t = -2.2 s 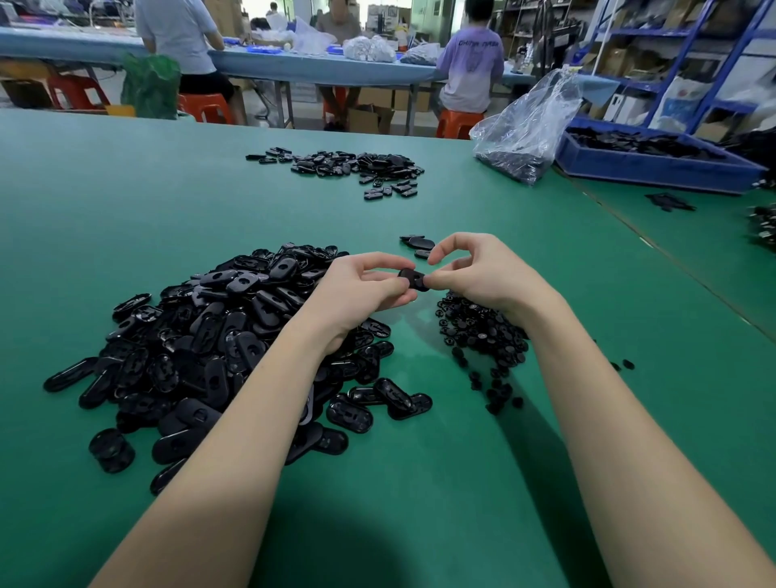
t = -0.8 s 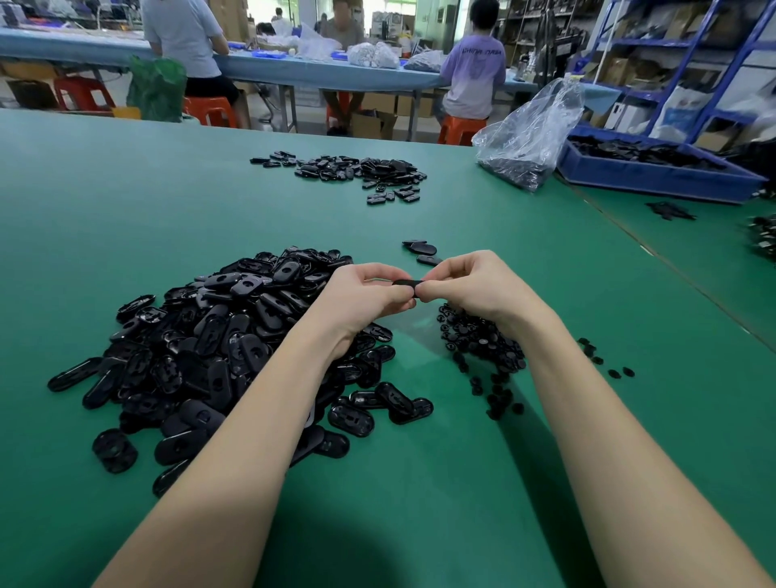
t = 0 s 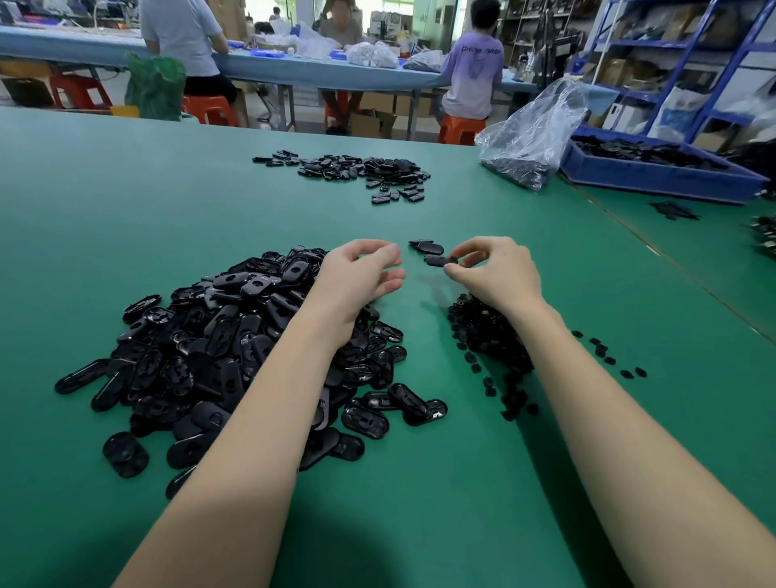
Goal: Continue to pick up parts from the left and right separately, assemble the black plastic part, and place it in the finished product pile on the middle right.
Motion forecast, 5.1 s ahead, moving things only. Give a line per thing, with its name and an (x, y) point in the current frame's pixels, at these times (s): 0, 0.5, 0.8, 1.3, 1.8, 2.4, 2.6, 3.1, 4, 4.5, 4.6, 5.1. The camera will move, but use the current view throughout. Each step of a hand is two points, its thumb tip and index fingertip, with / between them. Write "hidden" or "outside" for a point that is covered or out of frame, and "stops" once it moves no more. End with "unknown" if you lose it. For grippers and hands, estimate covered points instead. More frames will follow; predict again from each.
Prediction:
black oval plastic part: (388, 332) (388, 332) (388, 332) (389, 331) (430, 302) (422, 294) (422, 292) (423, 289) stops
small black round piece: hidden hidden hidden hidden hidden (453, 327) (448, 315) (437, 282) (432, 288) hidden hidden hidden
left hand: (394, 251)/(394, 252) (398, 253)/(405, 265) (400, 246)/(412, 267) (407, 262)/(417, 277) (421, 296)/(437, 296) (406, 302)/(420, 282) (407, 299)/(417, 281) (411, 287)/(419, 279) (417, 300)/(430, 283) (414, 292)/(430, 285) (423, 291)/(432, 282) (420, 295)/(423, 283)
right hand: (447, 264)/(450, 260) (437, 258)/(445, 250) (417, 324)/(406, 323) (402, 337)/(402, 337) (448, 291)/(444, 295) (455, 324)/(455, 319) (449, 309)/(448, 315) (442, 283)/(437, 278) (435, 286)/(440, 283) (425, 289)/(435, 289) (428, 288)/(434, 286) (430, 284)/(435, 286)

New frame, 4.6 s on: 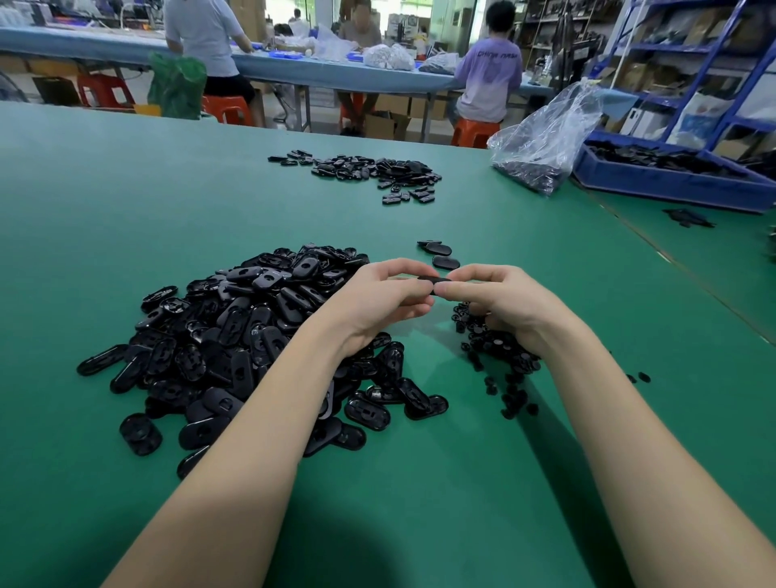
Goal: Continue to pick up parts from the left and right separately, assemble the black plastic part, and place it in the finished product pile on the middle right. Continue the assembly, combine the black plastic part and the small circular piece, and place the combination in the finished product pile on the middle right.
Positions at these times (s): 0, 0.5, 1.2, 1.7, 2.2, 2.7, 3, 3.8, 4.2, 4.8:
black oval plastic part: (430, 282) (428, 283) (428, 287) (426, 282) (445, 262) (441, 263) stops
black oval plastic part: hidden hidden (392, 360) (392, 360) (392, 360) (392, 360) (392, 360) (438, 288) (441, 291) (433, 291)
left hand: (427, 289)/(436, 281) (424, 293)/(428, 282) (426, 296)/(426, 289) (423, 287)/(421, 277) (415, 282)/(416, 285) (412, 278)/(413, 281) (397, 253)/(413, 281) (431, 271)/(439, 287) (430, 295)/(428, 293) (416, 298)/(427, 287)
right hand: (432, 286)/(438, 285) (435, 282)/(440, 285) (433, 292)/(444, 294) (432, 288)/(436, 275) (453, 266)/(456, 264) (432, 272)/(433, 268) (414, 357)/(404, 347) (449, 289)/(451, 283) (462, 331)/(467, 323) (451, 321)/(454, 323)

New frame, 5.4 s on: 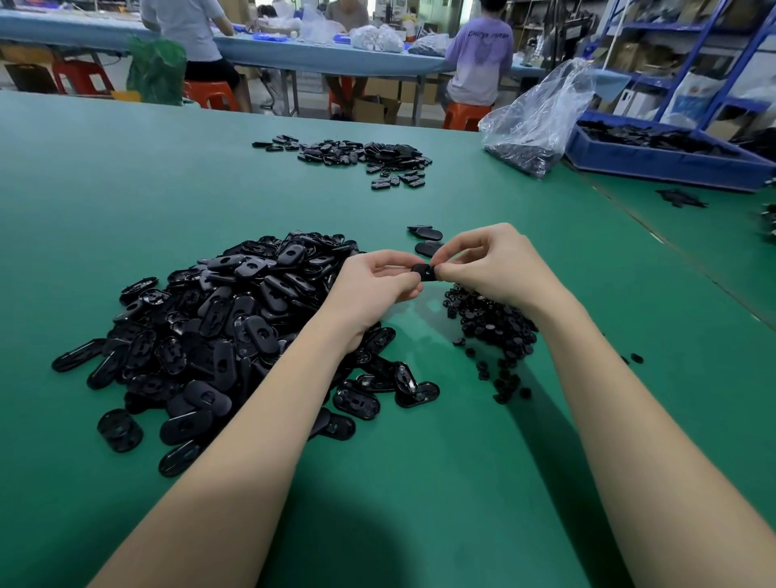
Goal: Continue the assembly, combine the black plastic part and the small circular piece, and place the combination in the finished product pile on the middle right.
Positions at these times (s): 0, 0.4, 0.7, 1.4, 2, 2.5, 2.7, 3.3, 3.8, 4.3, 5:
black oval plastic part: (423, 272) (424, 274) (425, 275) (421, 278) (414, 266) (415, 267) (409, 262) (406, 261) (405, 259) (401, 260) (407, 261)
left hand: (414, 283)/(423, 268) (413, 285)/(422, 271) (413, 284)/(425, 272) (415, 288)/(422, 275) (411, 280)/(413, 266) (412, 278)/(414, 264) (406, 272)/(407, 262) (400, 268)/(405, 259) (406, 268)/(407, 258) (401, 272)/(403, 261) (398, 259)/(394, 251)
right hand: (439, 269)/(433, 267) (430, 272)/(436, 260) (429, 273)/(436, 273) (424, 279)/(434, 276) (422, 267)/(425, 268) (422, 264)/(427, 267) (416, 255)/(420, 262) (409, 254)/(422, 255) (404, 265)/(411, 261) (406, 265)/(417, 265) (413, 268)/(416, 257)

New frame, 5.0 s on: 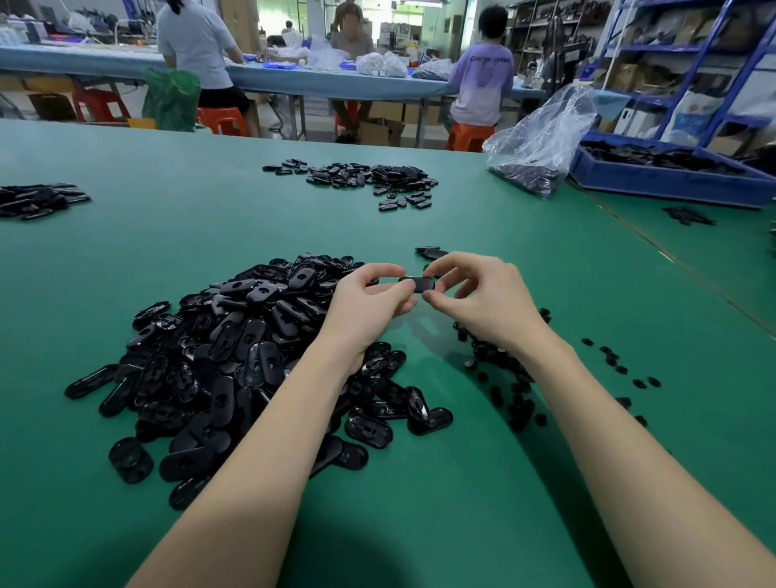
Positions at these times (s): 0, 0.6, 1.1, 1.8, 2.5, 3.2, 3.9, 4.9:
black oval plastic part: (418, 284) (434, 258) (420, 263) stops
black oval plastic part: (394, 361) (394, 361) (394, 361) (414, 339) (427, 302) (427, 300) (429, 302) (435, 299)
small black round piece: hidden hidden hidden hidden hidden hidden (474, 331) (440, 298)
left hand: (409, 282)/(405, 274) (404, 280)/(404, 280) (405, 279)/(403, 281) (411, 280)/(413, 282) (415, 316)/(429, 296) (420, 319)/(426, 295) (416, 318)/(423, 298) (429, 315)/(431, 297)
right hand: (424, 291)/(427, 280) (437, 262)/(433, 255) (414, 316)/(414, 312) (431, 338)/(429, 334) (466, 367)/(464, 358) (479, 343)/(479, 342) (476, 334)/(469, 326) (439, 300)/(440, 296)

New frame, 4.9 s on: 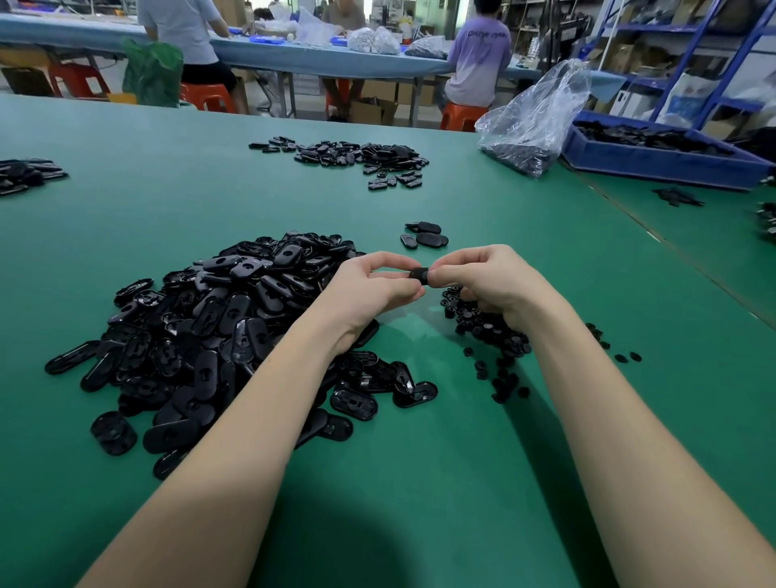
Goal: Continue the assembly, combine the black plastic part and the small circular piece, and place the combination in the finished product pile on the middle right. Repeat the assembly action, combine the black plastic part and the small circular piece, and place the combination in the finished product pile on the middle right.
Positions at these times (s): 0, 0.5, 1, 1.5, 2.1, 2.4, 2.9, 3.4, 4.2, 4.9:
black oval plastic part: (421, 275) (421, 274) (414, 274) (410, 271) (424, 244) stops
black oval plastic part: (365, 332) (365, 332) (365, 332) (365, 332) (365, 332) (365, 332) (365, 332) (369, 326) (415, 277) (415, 279)
left hand: (415, 292)/(417, 274) (414, 285)/(417, 271) (413, 281)/(410, 273) (412, 278)/(409, 271) (384, 255)/(381, 253) (383, 258)/(382, 257) (381, 245)/(385, 249) (377, 237)/(392, 252) (414, 288)/(419, 273) (415, 286)/(418, 273)
right hand: (426, 276)/(426, 272) (425, 278)/(435, 276) (419, 279)/(429, 281) (417, 275)/(431, 278) (429, 250)/(432, 242) (430, 240)/(434, 233) (400, 309)/(395, 311) (388, 324)/(385, 317) (429, 266)/(432, 267) (451, 306)/(446, 296)

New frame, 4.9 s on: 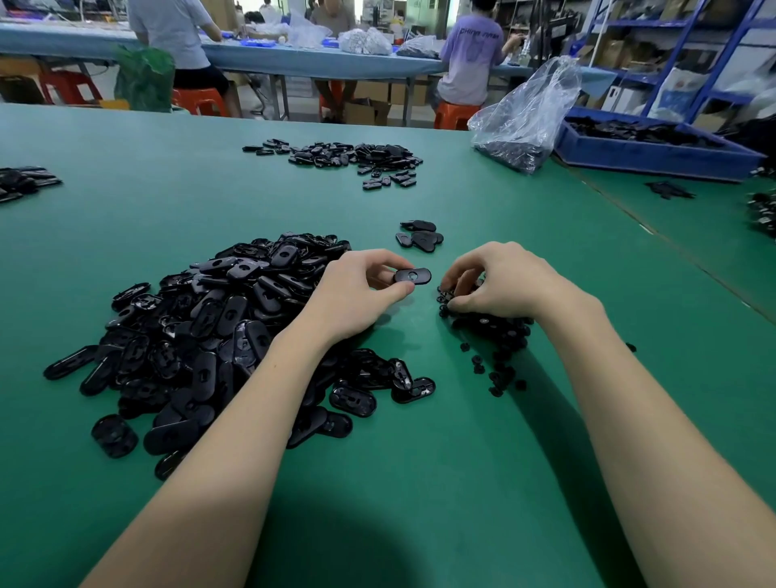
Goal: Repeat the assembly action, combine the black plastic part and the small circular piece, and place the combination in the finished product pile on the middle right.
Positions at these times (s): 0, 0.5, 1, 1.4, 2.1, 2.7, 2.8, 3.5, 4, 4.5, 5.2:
black oval plastic part: (412, 276) (411, 276) (409, 276) (406, 278) (406, 280) (408, 270) (405, 272) (404, 263) (421, 234) stops
small black round piece: (444, 297) (444, 292) (430, 273) (414, 279) hidden hidden hidden hidden hidden hidden hidden
left hand: (412, 284)/(415, 271) (410, 282)/(414, 269) (410, 283)/(413, 271) (412, 286)/(413, 274) (415, 290)/(414, 275) (411, 268)/(415, 267) (409, 270)/(413, 268) (407, 263)/(408, 258) (401, 252)/(401, 248) (398, 249)/(402, 255) (384, 241)/(399, 256)
right hand: (449, 303)/(443, 293) (453, 289)/(442, 288) (431, 280)/(426, 276) (414, 280)/(416, 275) (407, 277)/(420, 273) (413, 275)/(418, 269) (411, 278)/(417, 273) (409, 272)/(417, 256) (424, 233)/(429, 230) (415, 260)/(419, 265) (383, 322)/(378, 317)

